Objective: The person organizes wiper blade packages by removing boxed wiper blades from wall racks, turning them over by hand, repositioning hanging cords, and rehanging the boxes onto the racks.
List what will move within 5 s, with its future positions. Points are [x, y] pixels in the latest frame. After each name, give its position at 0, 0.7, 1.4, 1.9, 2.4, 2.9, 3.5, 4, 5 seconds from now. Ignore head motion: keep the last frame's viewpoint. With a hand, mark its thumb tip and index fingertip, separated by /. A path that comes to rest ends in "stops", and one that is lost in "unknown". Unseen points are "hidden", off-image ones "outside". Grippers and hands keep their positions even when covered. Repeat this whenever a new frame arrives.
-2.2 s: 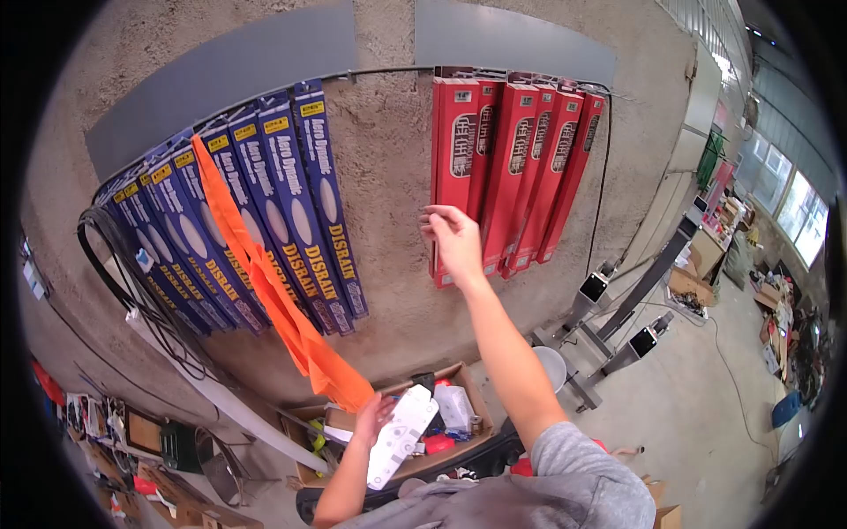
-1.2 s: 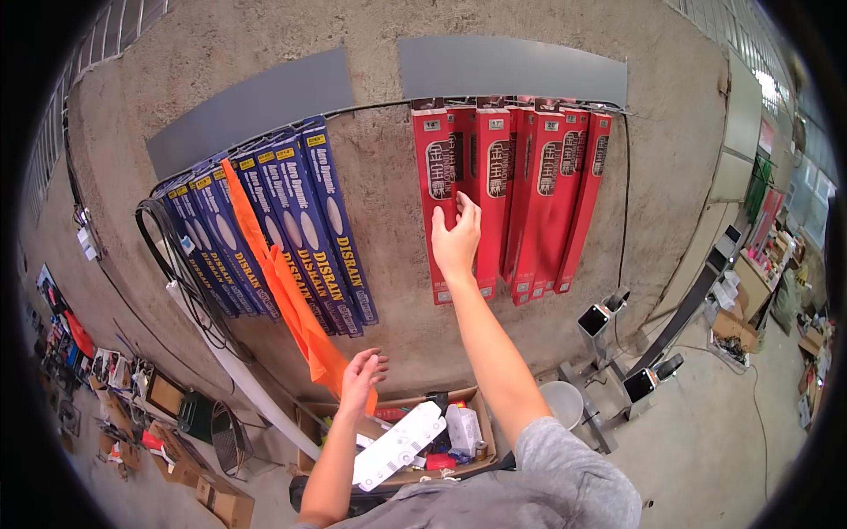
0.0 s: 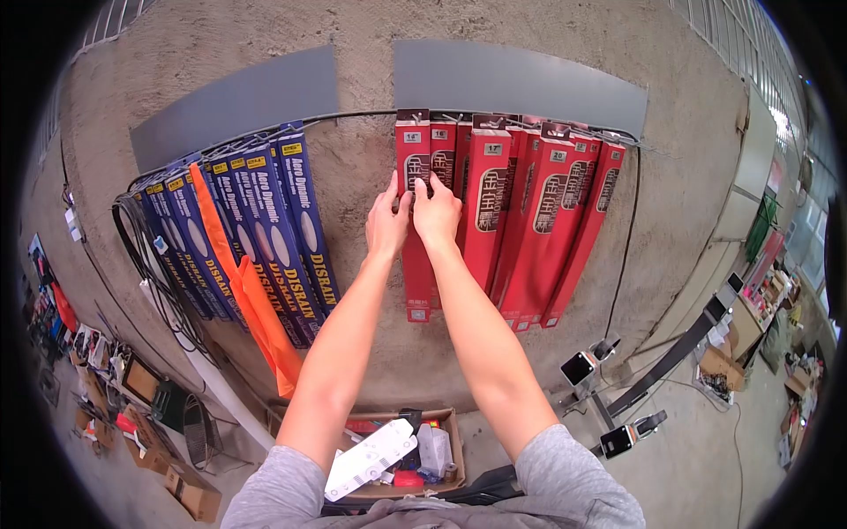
red wiper blade box: [416, 218] [418, 243] [408, 228] stops
orange fabric bag: [251, 298] [251, 298] [251, 298] [251, 298] [251, 298] [252, 314] [270, 327] [359, 318] [315, 303]
left hand: [408, 195]/[394, 172] [413, 205]/[402, 196] [411, 193]/[395, 188] [411, 221]/[398, 216] [338, 353]/[344, 352] [200, 226]/[204, 218] [219, 219]/[231, 226] [297, 191]/[306, 196] [104, 250]/[107, 240]
right hand: [420, 180]/[432, 172] [427, 200]/[432, 202] [421, 192]/[425, 193] [416, 224]/[433, 211] [323, 267]/[335, 251] [208, 229]/[218, 220] [236, 218]/[237, 221] [328, 176]/[332, 182] [128, 234]/[141, 215]

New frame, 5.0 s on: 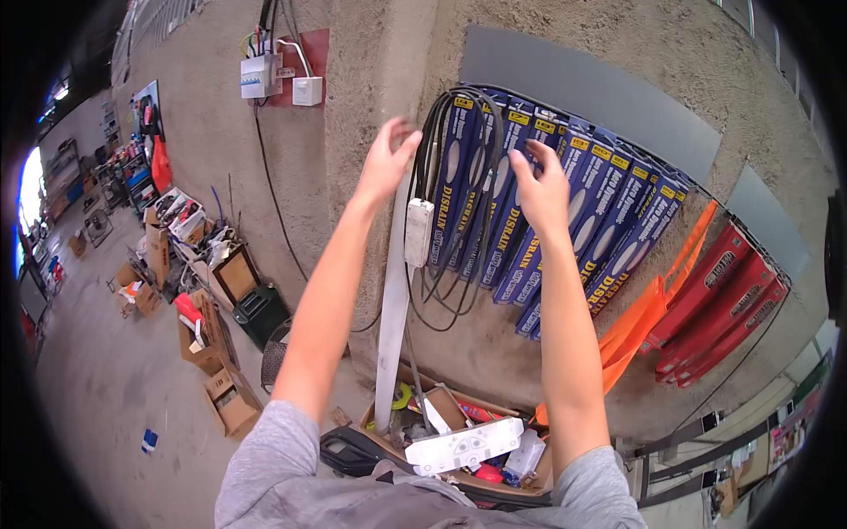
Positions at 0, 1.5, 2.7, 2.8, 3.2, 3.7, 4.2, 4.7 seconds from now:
coiled black extension cord with white socket: [450, 212] [667, 319] [655, 293] stops
left hand: [427, 140]/[412, 126] [691, 252]/[679, 245] [560, 266]/[558, 258] [508, 223]/[506, 219] [452, 97]/[453, 85] [461, 76]/[458, 71] [453, 88]/[452, 99] [444, 92]/[459, 99]
right hand: [519, 156]/[534, 144] [740, 279]/[717, 273] [655, 336]/[658, 332] [627, 335]/[628, 331] [562, 256]/[562, 252] [499, 186]/[498, 180] [456, 164]/[469, 150] [464, 153]/[480, 149]

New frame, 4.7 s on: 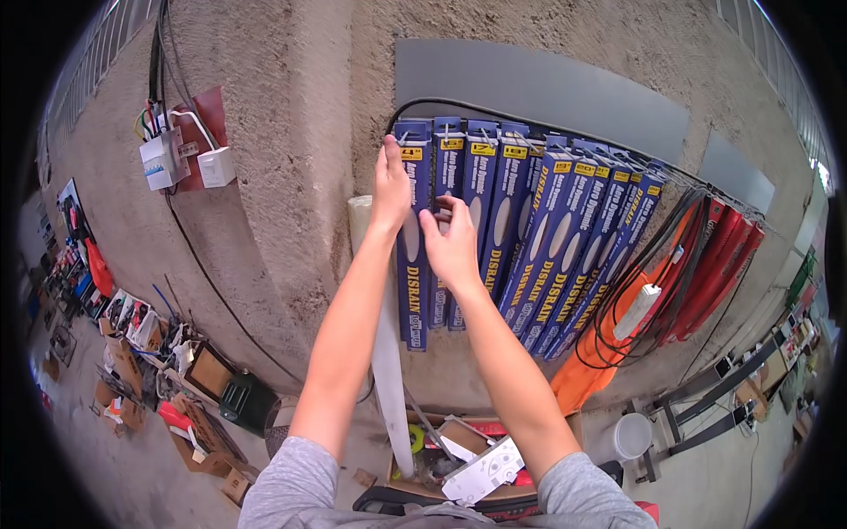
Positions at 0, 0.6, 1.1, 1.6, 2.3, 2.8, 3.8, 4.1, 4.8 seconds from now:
blue 14-inch wiper blade box: [413, 245] [416, 237] [412, 253] [396, 248] [396, 248] [396, 248] [396, 248] [396, 248] hidden
blue 16-inch wiper blade box: [447, 198] [447, 198] [447, 198] [438, 238] [426, 234] [426, 234] [426, 234] [426, 234] hidden
blue 17-inch wiper blade box: [474, 218] [474, 218] [474, 218] [471, 224] [461, 232] [465, 256] [449, 255] [449, 255] hidden
blue 18-inch wiper blade box: [500, 231] [500, 231] [500, 231] [500, 225] [486, 243] [501, 261] [482, 258] [482, 258] hidden
left hand: [386, 139]/[401, 138] [386, 145]/[420, 148] [368, 159]/[401, 165] [487, 212]/[459, 195] [475, 193]/[458, 186] [478, 210]/[470, 211] [569, 307]/[560, 284] [606, 396]/[607, 380] [618, 501]/[614, 491]
right hand: [428, 212]/[444, 198] [430, 203]/[462, 193] [438, 232]/[476, 210] [489, 222]/[520, 208] [485, 222]/[504, 213] [501, 246]/[506, 225] [553, 408]/[553, 401] [584, 454]/[583, 447] [651, 519]/[646, 516]

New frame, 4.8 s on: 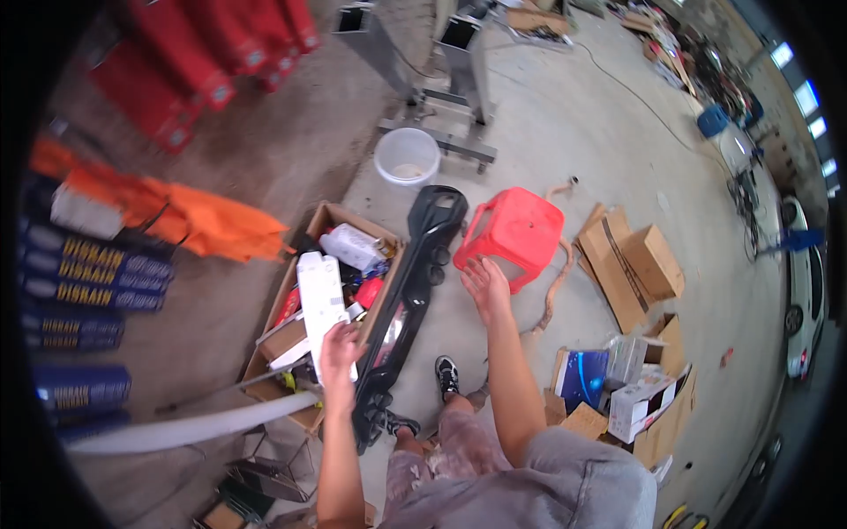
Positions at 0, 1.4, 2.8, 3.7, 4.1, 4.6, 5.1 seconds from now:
red plastic stool: [512, 238] [503, 300] [500, 311] [469, 337] stops
left hand: [349, 342]/[343, 321] [478, 327]/[467, 321] [398, 421]/[381, 410] [379, 431]/[360, 419] [288, 427]/[272, 412] [112, 484]/[106, 476] [89, 454]/[81, 446]
right hand: [486, 260]/[478, 256] [506, 331]/[493, 331] [519, 339]/[506, 338] [467, 369]/[458, 368] [381, 307]/[372, 307] [99, 450]/[96, 438] [79, 443]/[73, 429]

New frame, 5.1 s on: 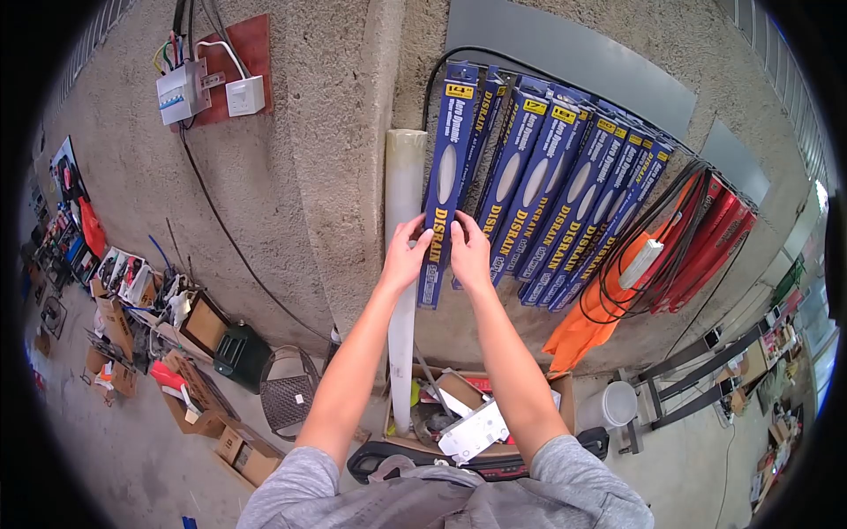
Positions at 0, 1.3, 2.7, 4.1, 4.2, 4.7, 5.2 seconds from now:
blue 14-inch wiper blade box: [443, 192] [657, 452] [620, 518] [559, 506] stops
blue 14-inch wiper blade box: hidden [434, 188] [434, 188] [434, 188] [434, 188] [434, 188] [448, 201]
left hand: [430, 233]/[422, 213] [647, 453]/[647, 446] [591, 524]/[601, 512] [522, 433]/[519, 425] [515, 402]/[512, 393] [444, 230]/[414, 204] [434, 255]/[429, 230]
right hand: [452, 224]/[456, 213] [640, 469]/[644, 461] [600, 514]/[593, 513] [568, 428]/[570, 429] [566, 395]/[567, 396] [457, 255]/[462, 242] [458, 244]/[461, 232]

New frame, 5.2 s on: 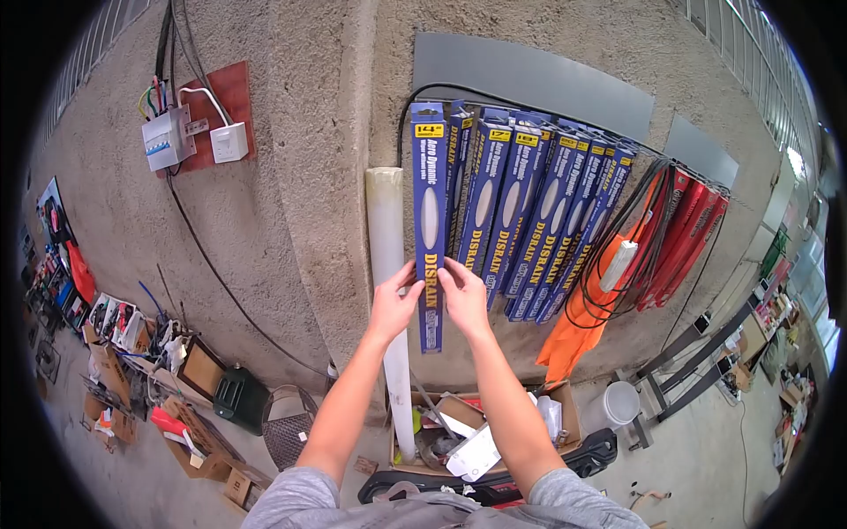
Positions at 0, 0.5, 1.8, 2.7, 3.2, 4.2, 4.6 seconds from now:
blue 14-inch wiper blade box: [429, 231] [523, 277] [576, 510] [588, 502] stops
blue 16-inch wiper blade box: [457, 192] [457, 192] [457, 192] [457, 192] [457, 192] [455, 226] [494, 272]
left hand: [421, 283]/[415, 260] [500, 336]/[500, 307] [562, 511]/[567, 505] [561, 479]/[548, 466] [453, 304]/[432, 290] [442, 272]/[438, 256] [473, 327]/[466, 305]
right hand: [442, 270]/[444, 259] [526, 330]/[530, 314] [564, 517]/[569, 517] [582, 469]/[583, 468] [501, 314]/[498, 305] [455, 260]/[464, 240] [492, 309]/[500, 281]

